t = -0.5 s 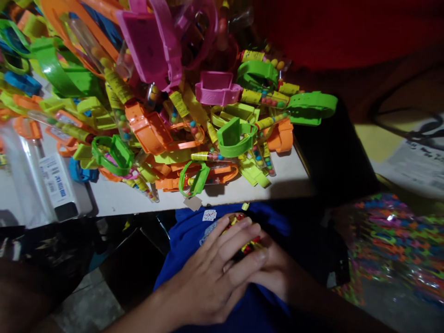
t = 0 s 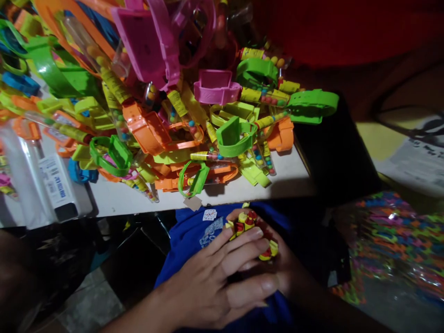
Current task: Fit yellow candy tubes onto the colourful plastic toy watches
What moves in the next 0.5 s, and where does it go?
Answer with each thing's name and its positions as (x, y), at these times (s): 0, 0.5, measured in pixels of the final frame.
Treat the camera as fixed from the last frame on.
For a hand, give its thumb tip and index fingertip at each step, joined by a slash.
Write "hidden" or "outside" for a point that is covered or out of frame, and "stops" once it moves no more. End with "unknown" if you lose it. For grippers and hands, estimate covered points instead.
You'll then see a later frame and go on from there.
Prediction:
bunch of yellow candy tubes: (251, 235) (248, 260)
left hand: (265, 298)/(273, 280) (252, 304)/(247, 223)

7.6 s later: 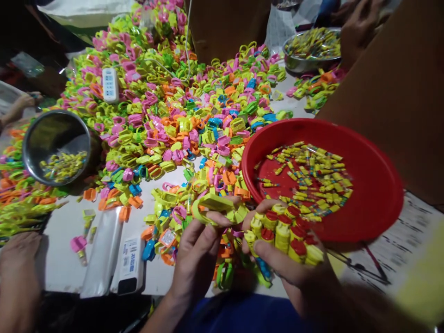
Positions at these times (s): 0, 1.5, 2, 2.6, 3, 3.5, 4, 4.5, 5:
bunch of yellow candy tubes: (284, 236) (289, 238) (287, 240) (281, 256) (272, 253) (265, 245) (259, 242) (261, 243) (269, 253)
yellow toy watch: (215, 210) (233, 219) (236, 221) (238, 213) (235, 215) (229, 207) (225, 208) (225, 209) (229, 215)
yellow candy tube with blue sweets: hidden hidden hidden (264, 265) (254, 266) (251, 248) (247, 250) (246, 252) (248, 268)
left hand: (215, 223)/(220, 221) (239, 232)/(238, 229) (238, 235)/(237, 235) (235, 229)/(239, 229) (228, 226)/(234, 231) (226, 223)/(230, 222) (222, 224)/(230, 223) (223, 224)/(228, 224) (227, 229)/(235, 228)
right hand: (245, 238)/(259, 211) (253, 243)/(260, 208) (251, 240)/(259, 215) (256, 238)/(261, 247) (245, 241)/(245, 240) (242, 227)/(241, 222) (234, 241)/(239, 230) (238, 227)/(238, 228) (239, 242)/(243, 247)

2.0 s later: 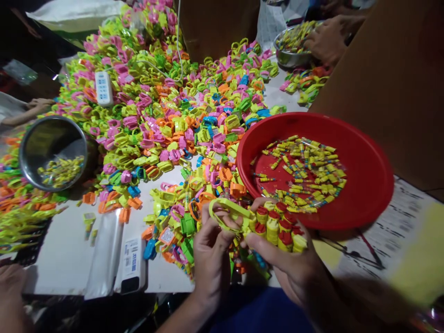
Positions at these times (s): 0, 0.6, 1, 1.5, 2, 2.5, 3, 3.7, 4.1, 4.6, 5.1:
bunch of yellow candy tubes: (276, 228) (271, 244) (263, 242) (257, 234) (251, 233) (253, 233) (259, 241) (257, 244) (256, 242) (259, 242) (264, 250)
yellow toy watch: (230, 215) (230, 207) (228, 208) (223, 202) (218, 202) (219, 204) (222, 209) (217, 212) (219, 210) (220, 211) (225, 215)
yellow candy tube with blue sweets: hidden (255, 253) (246, 255) (244, 238) (240, 240) (239, 243) (240, 257) (239, 259) (241, 255) (242, 257) (246, 267)
left hand: (232, 228)/(231, 228) (228, 222)/(232, 221) (221, 219)/(228, 223) (220, 217)/(224, 215) (216, 218)/(223, 216) (217, 218)/(221, 218) (220, 222)/(228, 220) (215, 228)/(220, 230) (217, 225)/(224, 226) (213, 225)/(220, 234) (217, 227)/(224, 239)
right hand: (242, 230)/(250, 207) (246, 228)/(254, 237) (236, 231)/(238, 232) (234, 218)/(234, 216) (227, 232)/(233, 223) (230, 219)/(232, 221) (230, 232)/(236, 239) (227, 235)/(229, 236) (232, 231)/(233, 238) (231, 233)/(234, 229) (234, 239)/(239, 252)

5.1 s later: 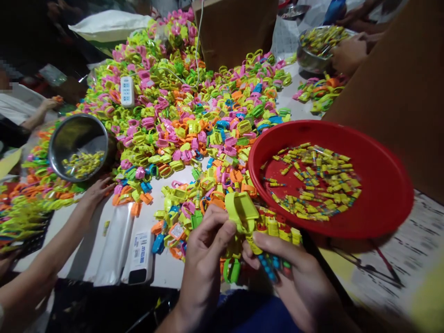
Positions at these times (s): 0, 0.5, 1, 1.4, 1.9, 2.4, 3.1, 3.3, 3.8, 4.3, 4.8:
bunch of yellow candy tubes: (280, 242) (279, 239) (310, 233) (282, 223) hidden hidden (265, 217) (259, 222) (262, 225) (269, 226) (273, 221)
yellow toy watch: (241, 210) (240, 209) (243, 211) (239, 203) (247, 200) (252, 198) (204, 211) (213, 229) (205, 211) (222, 214) (232, 233)
yellow candy tube with blue sweets: (262, 256) (260, 256) (251, 257) (246, 248) (245, 237) (250, 237) hidden hidden hidden hidden hidden
left hand: (234, 219)/(239, 232) (236, 215)/(238, 230) (241, 212)/(239, 228) (240, 213)/(241, 220) (245, 212)/(248, 216) (246, 210)/(252, 217) (201, 213)/(204, 200) (209, 223)/(203, 217) (206, 200)/(207, 189) (215, 214)/(231, 197) (237, 222)/(232, 217)
right hand: (253, 229)/(254, 245) (248, 231)/(250, 232) (266, 221)/(279, 211) (248, 217)/(256, 205) unknown

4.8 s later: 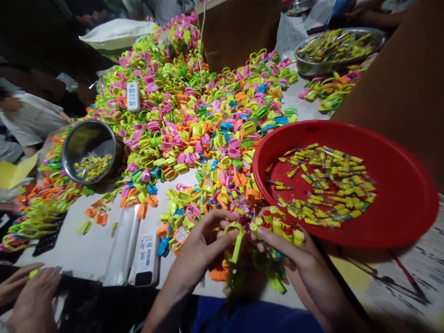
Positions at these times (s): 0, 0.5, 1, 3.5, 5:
bunch of yellow candy tubes: (279, 229) (293, 233) (298, 234) hidden hidden
yellow toy watch: (236, 240) (240, 216) (244, 213) hidden hidden
left hand: (241, 229)/(236, 223) (239, 235)/(253, 224) (236, 238)/(256, 225) (185, 167)/(184, 152) (189, 165)/(188, 158)
right hand: (258, 222)/(261, 212) (267, 229)/(271, 217) (266, 230)/(277, 211) unknown

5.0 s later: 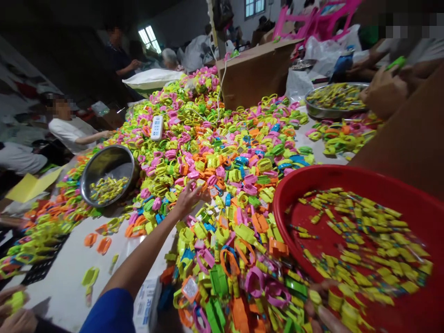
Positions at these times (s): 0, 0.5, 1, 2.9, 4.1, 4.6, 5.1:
bunch of yellow candy tubes: hidden hidden hidden hidden (349, 298) (271, 243) (307, 293)
bunch of colourful toy watches: (198, 192) (201, 206) (208, 248) outside outside outside (229, 321)

